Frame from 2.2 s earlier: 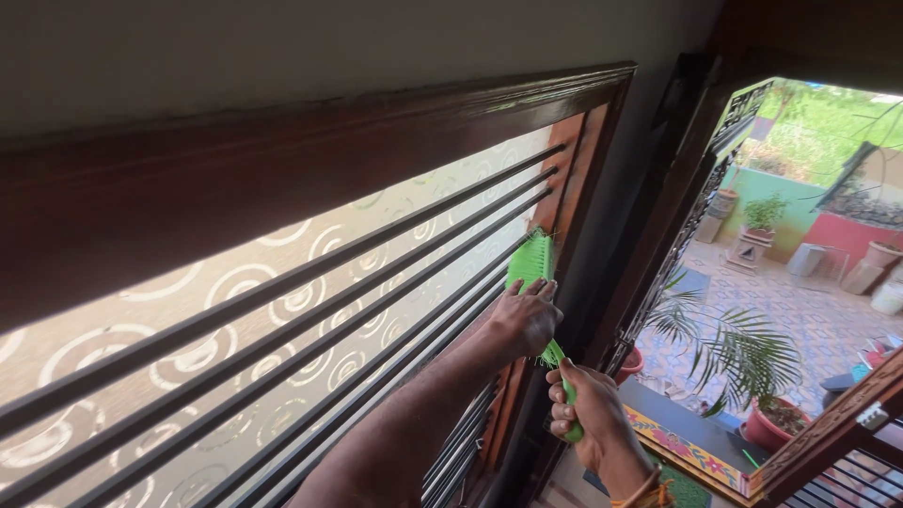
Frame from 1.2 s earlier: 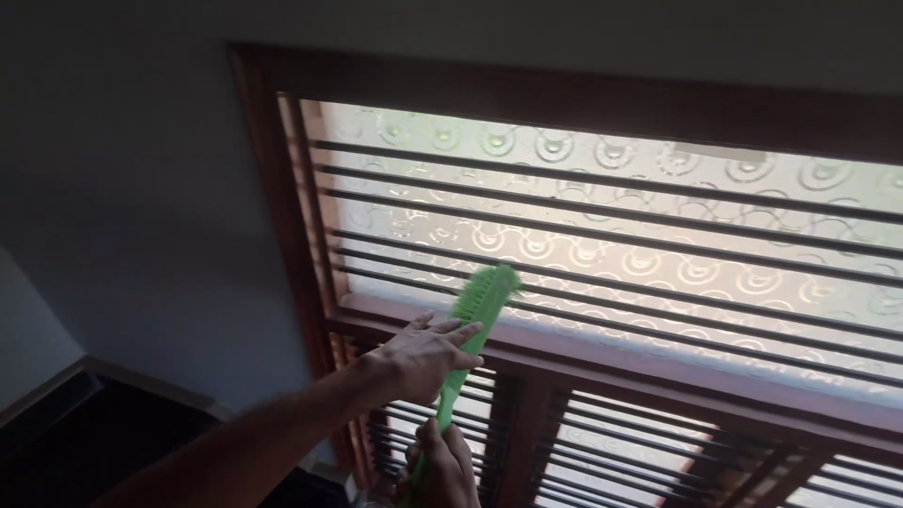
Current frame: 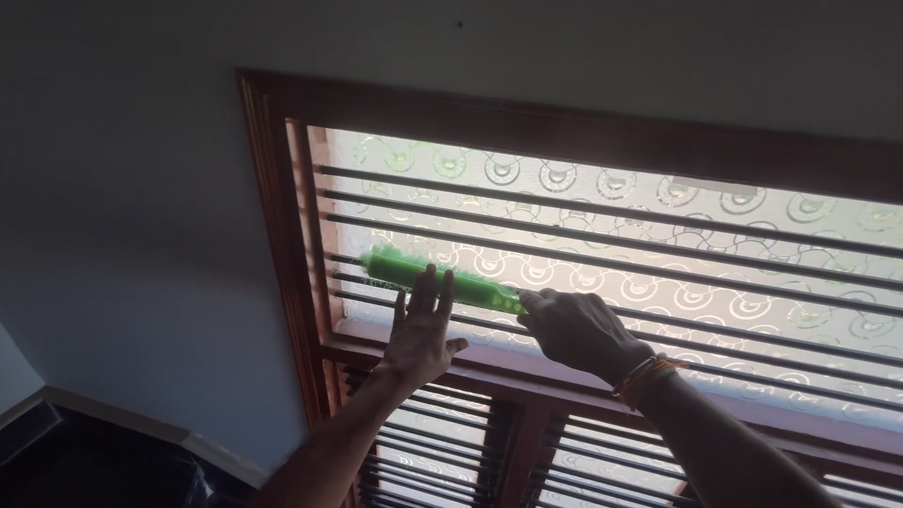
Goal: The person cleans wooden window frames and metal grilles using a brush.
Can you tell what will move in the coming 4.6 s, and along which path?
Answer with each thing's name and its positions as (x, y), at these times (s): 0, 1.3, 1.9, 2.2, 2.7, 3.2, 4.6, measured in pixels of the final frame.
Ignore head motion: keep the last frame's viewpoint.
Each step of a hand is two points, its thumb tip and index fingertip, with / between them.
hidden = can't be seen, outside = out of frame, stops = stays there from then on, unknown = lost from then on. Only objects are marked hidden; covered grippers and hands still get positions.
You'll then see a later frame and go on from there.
green plastic hand brush: (454, 286) outside outside outside outside outside (344, 214)
left hand: (468, 341)/(444, 268) outside outside outside outside (858, 467)/outside (369, 248)/(366, 210)
right hand: (522, 318)/(529, 305) outside outside outside outside outside/(868, 506) (415, 265)/(430, 257)

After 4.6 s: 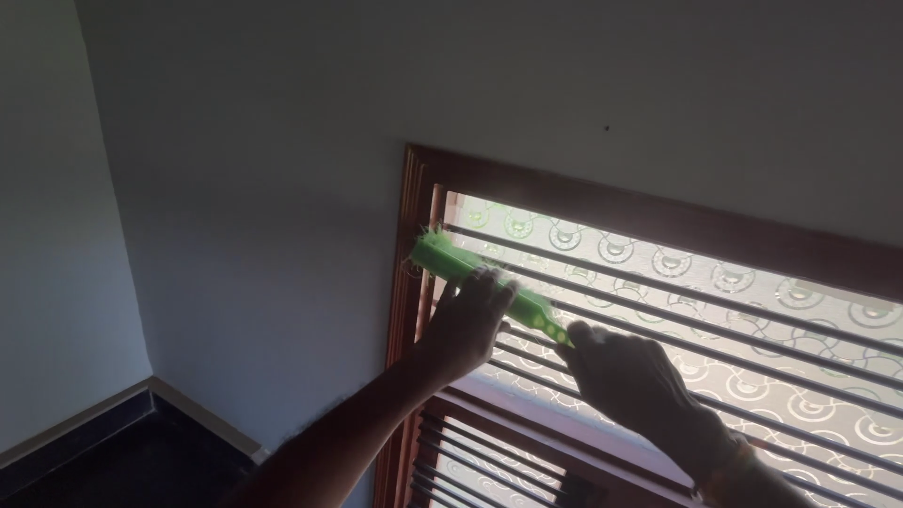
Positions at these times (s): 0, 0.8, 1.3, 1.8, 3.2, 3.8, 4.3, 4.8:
green plastic hand brush: (494, 289) (533, 278) (803, 362) outside outside outside (503, 302) (420, 147)
left hand: (508, 326)/(515, 289) (544, 299)/(526, 262) (820, 397)/(804, 340) outside outside (866, 463)/outside (498, 328)/(521, 287) (432, 184)/(409, 130)
right hand: (561, 357)/(575, 351) (609, 325)/(624, 314) outside outside outside (872, 457)/(829, 470) (585, 339)/(589, 340) (463, 146)/(482, 150)

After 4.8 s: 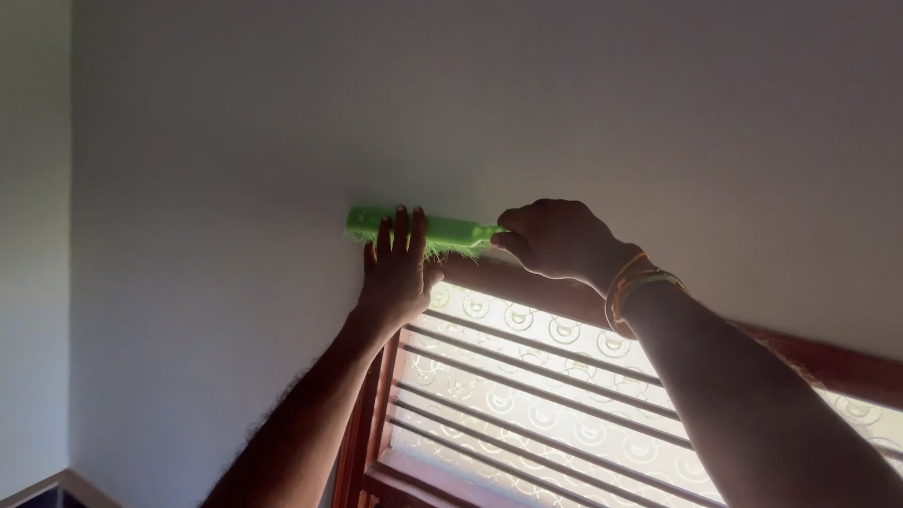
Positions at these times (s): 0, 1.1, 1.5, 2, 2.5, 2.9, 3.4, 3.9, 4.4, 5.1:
green plastic hand brush: (435, 233) outside outside hidden hidden hidden hidden hidden outside outside
left hand: (442, 273)/(420, 210) outside outside unknown
right hand: (496, 240)/(512, 243) outside unknown

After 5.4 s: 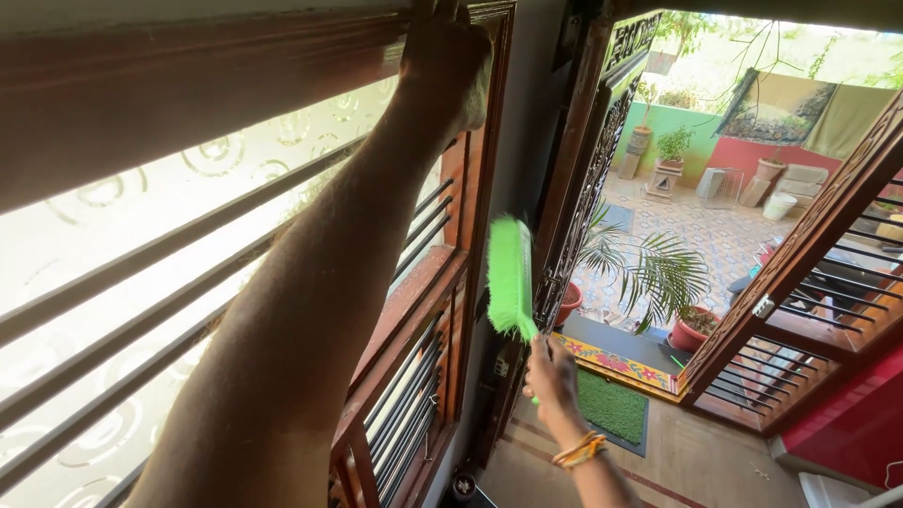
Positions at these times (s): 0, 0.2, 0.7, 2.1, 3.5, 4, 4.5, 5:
green plastic hand brush: (515, 292) (473, 300) (501, 290) outside hidden hidden outside outside
left hand: (465, 105)/(453, 84) (467, 104)/(453, 91) (474, 104)/(486, 54) outside unknown
right hand: (536, 338)/(528, 350) (511, 337)/(506, 349) (545, 313)/(551, 325) outside unknown

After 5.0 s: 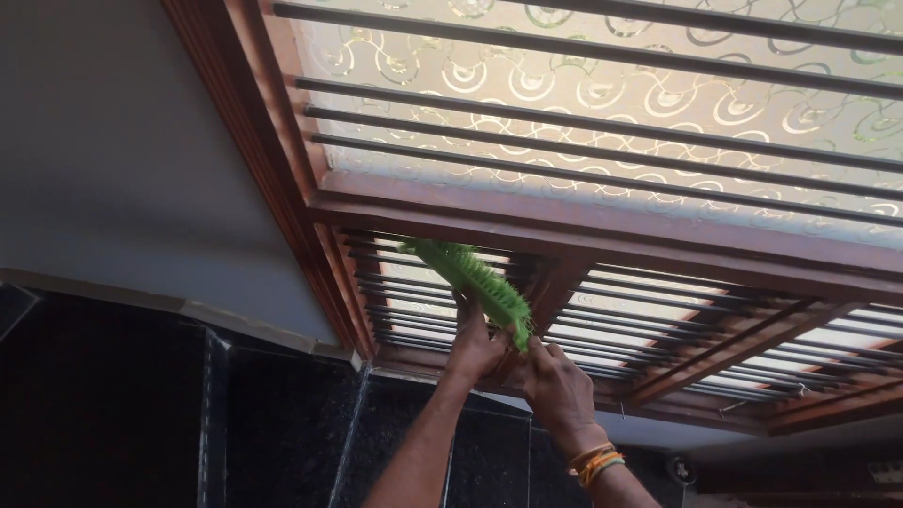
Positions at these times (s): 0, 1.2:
green plastic hand brush: (481, 289) (399, 283)
left hand: (517, 326)/(466, 278) (425, 303)/(373, 279)
right hand: (526, 358)/(531, 348) (455, 316)/(458, 311)

